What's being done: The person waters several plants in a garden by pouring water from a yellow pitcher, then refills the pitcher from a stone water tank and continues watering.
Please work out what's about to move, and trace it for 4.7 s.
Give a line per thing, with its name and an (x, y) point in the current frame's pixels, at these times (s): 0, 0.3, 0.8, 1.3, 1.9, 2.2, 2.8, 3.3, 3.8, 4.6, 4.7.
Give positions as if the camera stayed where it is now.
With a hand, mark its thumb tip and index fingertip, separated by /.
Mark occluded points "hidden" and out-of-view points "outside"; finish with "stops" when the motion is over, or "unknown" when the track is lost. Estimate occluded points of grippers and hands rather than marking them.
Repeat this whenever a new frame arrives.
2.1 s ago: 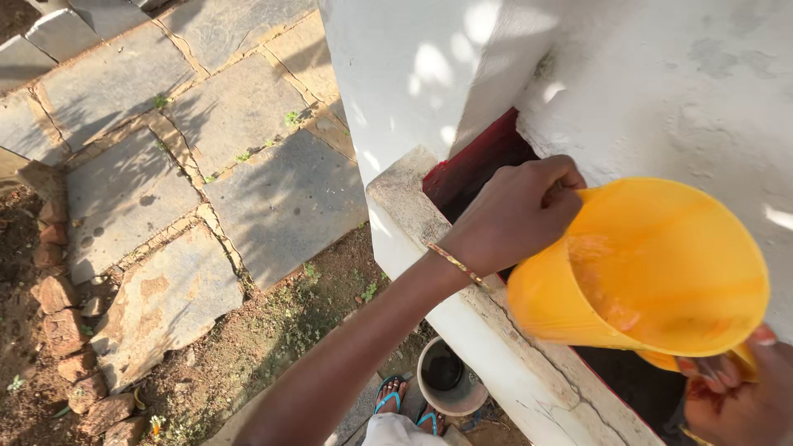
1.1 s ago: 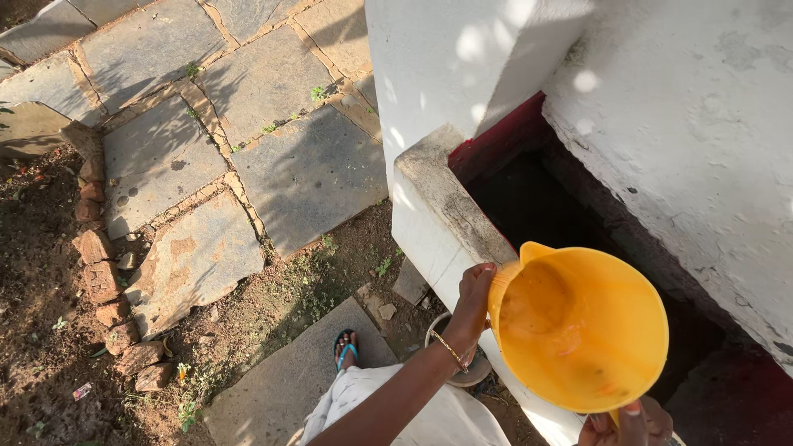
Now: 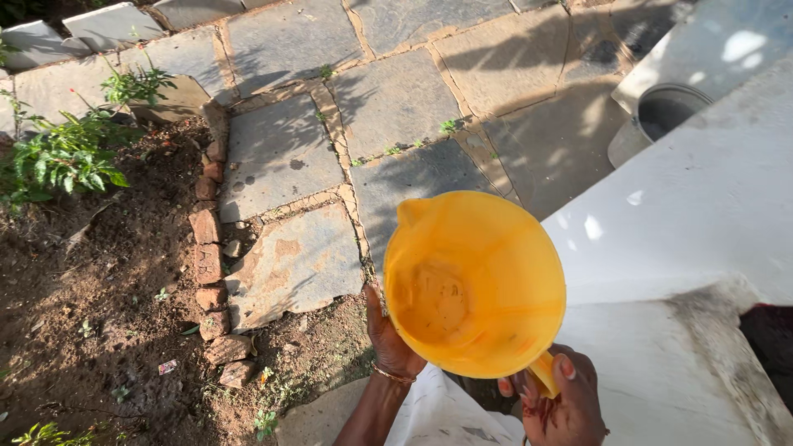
yellow plastic pitcher: (475, 285) (353, 246) (308, 159) outside outside outside outside outside outside outside outside
left hand: (371, 290)/(421, 265) (294, 301)/(333, 260) (244, 172)/(276, 158) (235, 22)/(274, 25) outside outside outside outside outside outside outside
right hand: (567, 359)/(530, 366) (439, 298)/(408, 328) (318, 57)/(300, 57) outside outside outside outside outside outside outside outside

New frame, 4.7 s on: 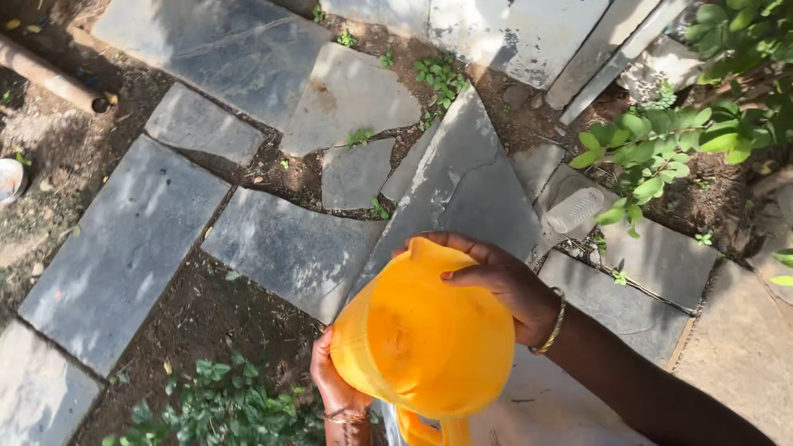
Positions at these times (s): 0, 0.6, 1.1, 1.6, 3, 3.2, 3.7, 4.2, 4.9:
yellow plastic pitcher: (424, 332) (299, 126) (363, 43) outside outside outside outside outside outside
left hand: (326, 332)/(348, 316) (230, 133)/(250, 124) (336, 89)/(330, 89) outside outside outside outside outside outside
right hand: (448, 283)/(412, 245) (343, 104)/(340, 84) (401, 21)/(403, 4) outside outside outside outside outside outside

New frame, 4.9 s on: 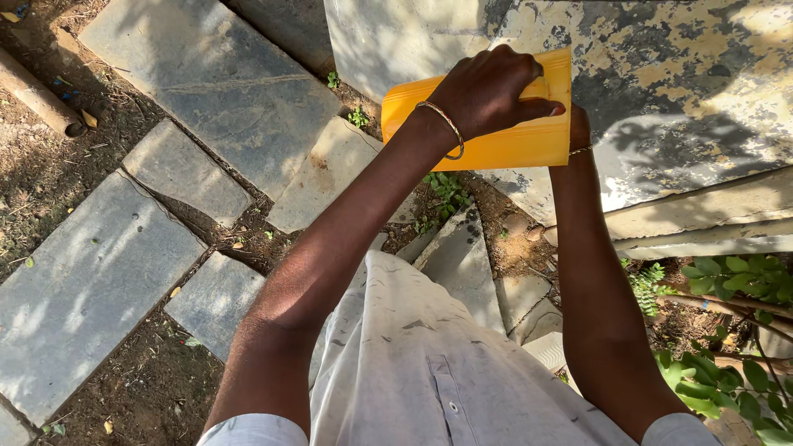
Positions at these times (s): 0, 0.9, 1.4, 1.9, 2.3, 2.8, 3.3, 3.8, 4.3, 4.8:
yellow plastic pitcher: (481, 116) (474, 106) (462, 117) (474, 137) (492, 149) (501, 164) (505, 171) (513, 177) (510, 184) (498, 194)
left hand: (555, 111)/(527, 84) (548, 96)/(516, 70) (539, 108)/(508, 89) (549, 129)/(518, 101) (570, 146)/(535, 113) (577, 160)/(544, 129) (582, 168)/(545, 137) (591, 176)/(564, 142) (588, 186)/(560, 144) (577, 196)/(548, 156)
right hand: (550, 89)/(533, 88) (550, 80)/(533, 80) (536, 87)/(520, 88) (546, 101)/(529, 101) (563, 110)/(546, 109) (574, 129)/(557, 127) (578, 137)/(561, 135) (588, 141)/(571, 140) (587, 151)/(570, 149) (575, 159)/(558, 158)

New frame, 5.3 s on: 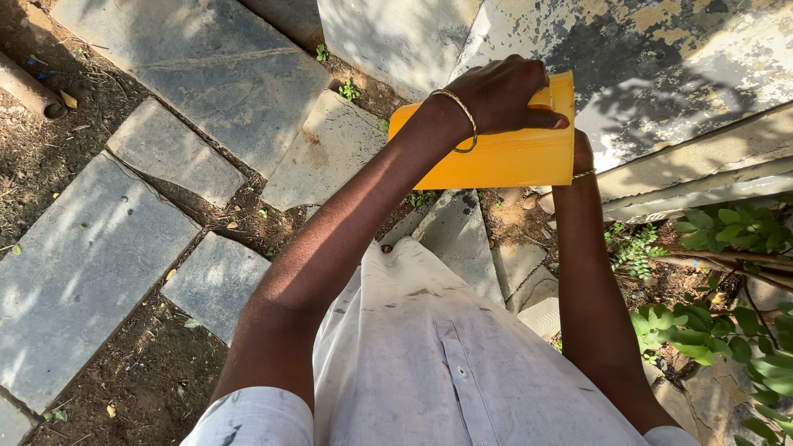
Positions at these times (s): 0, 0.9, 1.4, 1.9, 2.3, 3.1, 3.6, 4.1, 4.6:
yellow plastic pitcher: (484, 136) (473, 122) (485, 105) (480, 100) (461, 149) (290, 329) outside outside outside
left hand: (565, 127)/(534, 94) (553, 107)/(517, 86) (571, 86)/(537, 62) (558, 74)/(520, 52) (500, 139)/(470, 131) (299, 351)/(290, 326) outside outside outside
right hand: (554, 104)/(539, 105) (538, 88)/(523, 90) (550, 69)/(535, 71) (560, 49)/(544, 51) (537, 76)/(518, 77) (330, 198)/(306, 202) (181, 384)/(175, 392) outside outside

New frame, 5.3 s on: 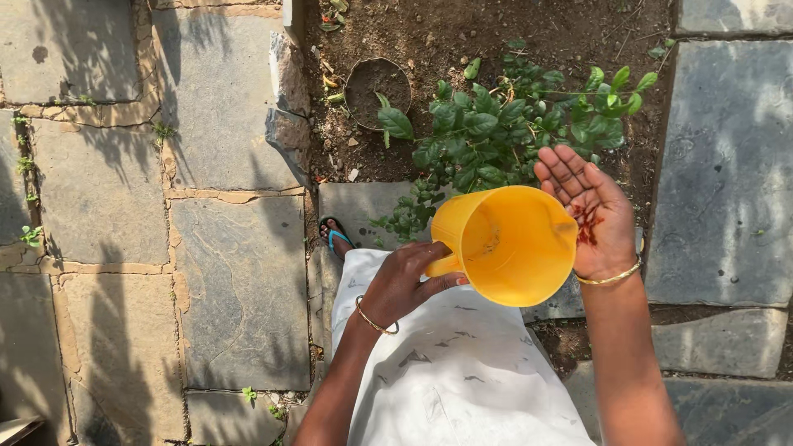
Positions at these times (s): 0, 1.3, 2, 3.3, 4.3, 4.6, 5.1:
yellow plastic pitcher: (503, 244) (26, 58) outside outside outside outside outside
left hand: (464, 282)/(453, 250) outside/(4, 87) outside outside outside outside outside
right hand: (592, 167)/(562, 151) outside outside outside outside outside outside

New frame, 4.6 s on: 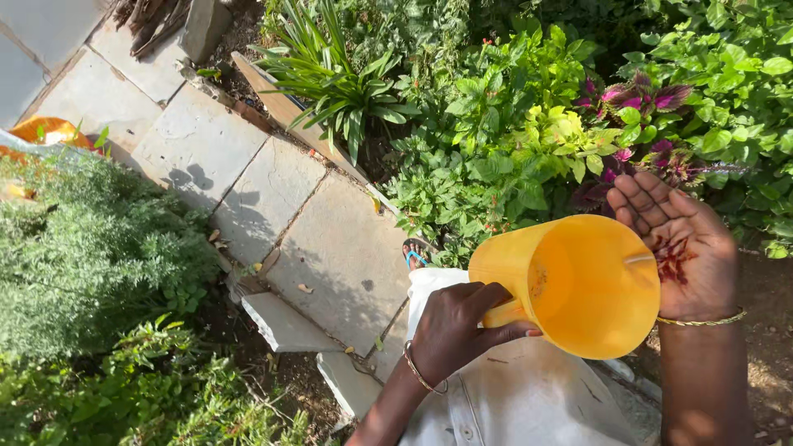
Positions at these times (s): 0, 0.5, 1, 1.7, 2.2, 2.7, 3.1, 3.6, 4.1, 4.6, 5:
yellow plastic pitcher: (566, 285) (471, 158) (402, 152) (458, 207) (463, 215) (502, 168) (535, 18) outside outside outside outside
left hand: (534, 335)/(507, 299) (431, 195)/(424, 166) (367, 160)/(381, 151) (416, 207)/(422, 196) (416, 214)/(425, 202) (457, 165)/(464, 154) (498, 20)/(499, 17) outside outside outside outside
right hand: (680, 195)/(643, 179) (631, 121)/(604, 110) (604, 258)/(592, 237) (643, 329)/(644, 311) (650, 344)/(645, 326) (645, 293)/(646, 269) (638, 175)/(641, 155) (608, 14)/outside outside outside (561, 4)/outside

